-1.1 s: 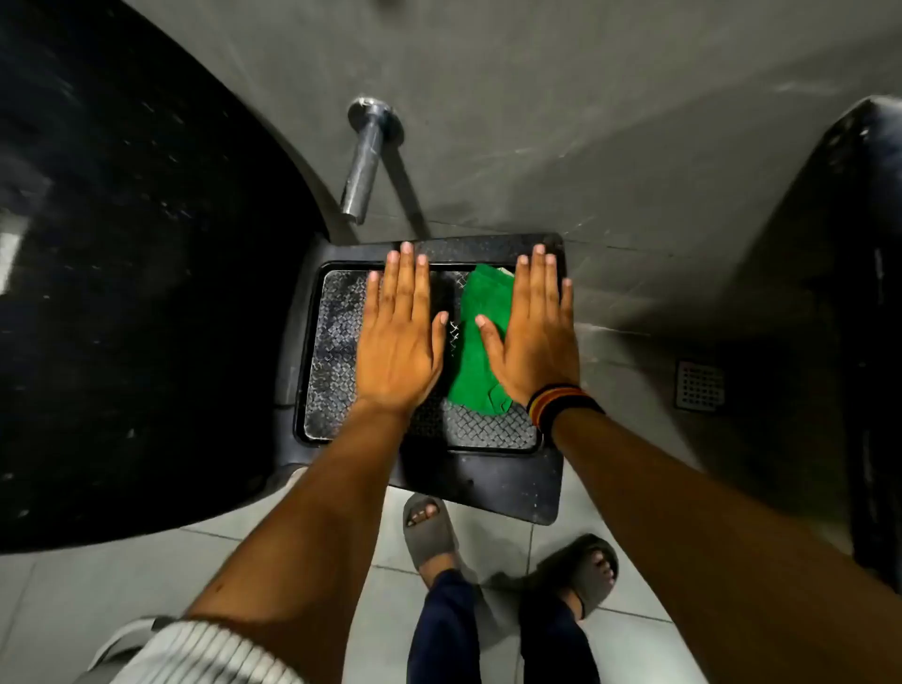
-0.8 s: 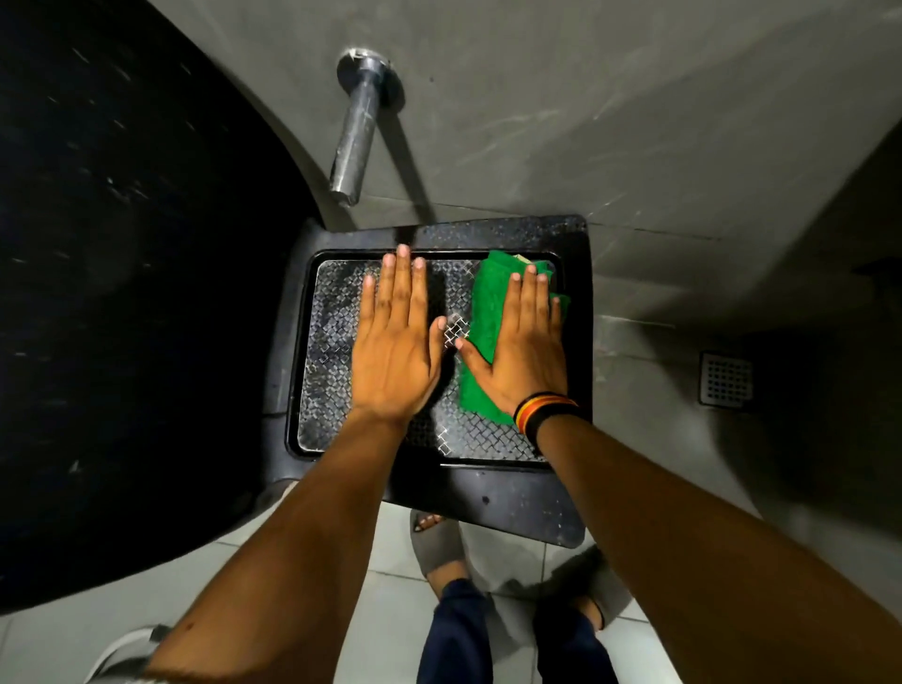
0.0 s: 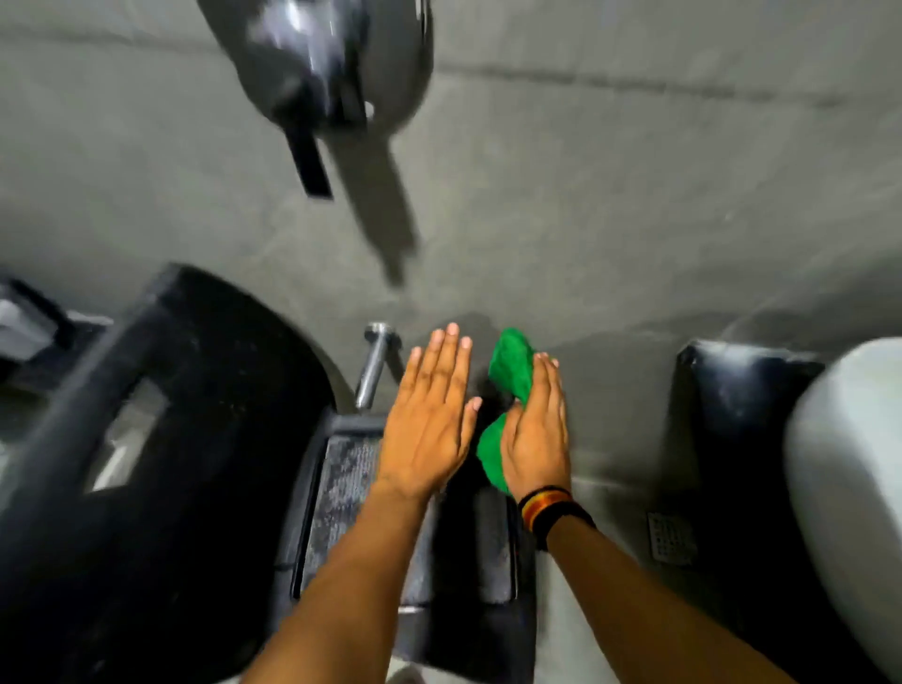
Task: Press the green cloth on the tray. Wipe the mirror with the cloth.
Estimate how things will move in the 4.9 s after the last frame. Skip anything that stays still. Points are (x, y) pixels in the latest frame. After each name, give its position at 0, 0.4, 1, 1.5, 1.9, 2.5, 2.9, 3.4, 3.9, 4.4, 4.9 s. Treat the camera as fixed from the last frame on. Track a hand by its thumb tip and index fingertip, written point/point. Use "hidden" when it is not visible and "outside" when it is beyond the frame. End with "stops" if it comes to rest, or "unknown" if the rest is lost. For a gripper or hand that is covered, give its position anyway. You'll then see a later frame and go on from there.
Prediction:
green cloth: (507, 402) outside hidden hidden hidden hidden hidden hidden hidden hidden hidden
left hand: (472, 388)/(457, 333) outside unknown
right hand: (522, 406)/(539, 358) outside unknown

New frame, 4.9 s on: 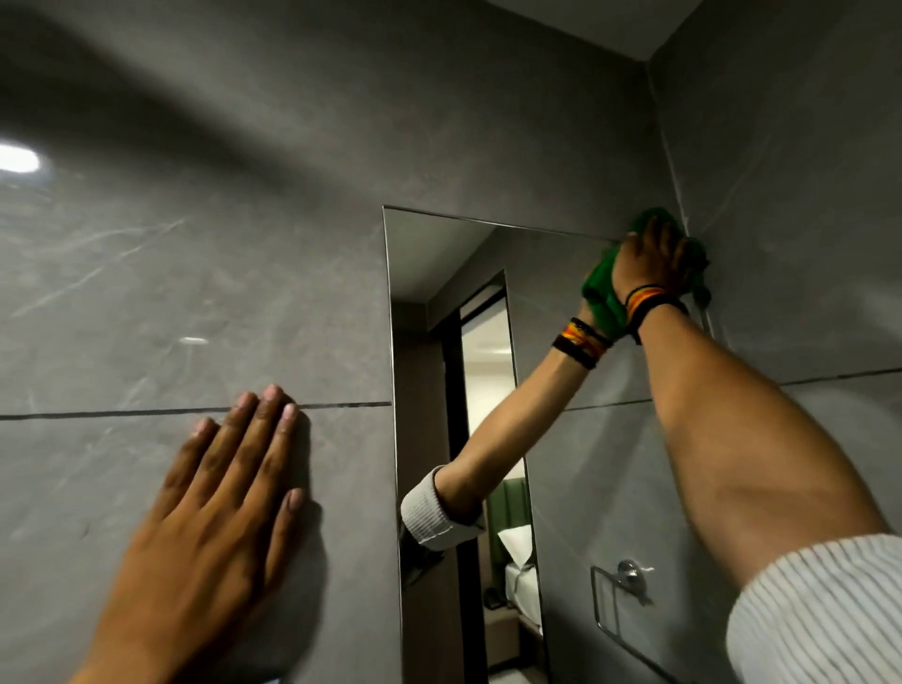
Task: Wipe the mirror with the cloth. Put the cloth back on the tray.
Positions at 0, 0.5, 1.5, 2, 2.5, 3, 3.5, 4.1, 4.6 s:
green cloth: (653, 265) (690, 360) outside outside (419, 502) (229, 354) outside hidden hidden
left hand: (294, 489)/(281, 409) (292, 496)/(283, 413) (294, 494)/(279, 404) (296, 493)/(277, 404) (226, 476)/(203, 379) outside outside unknown
right hand: (637, 238)/(658, 221) (680, 330)/(708, 317) outside/(747, 665) outside (389, 505)/(425, 431) (173, 368)/(208, 259) outside unknown

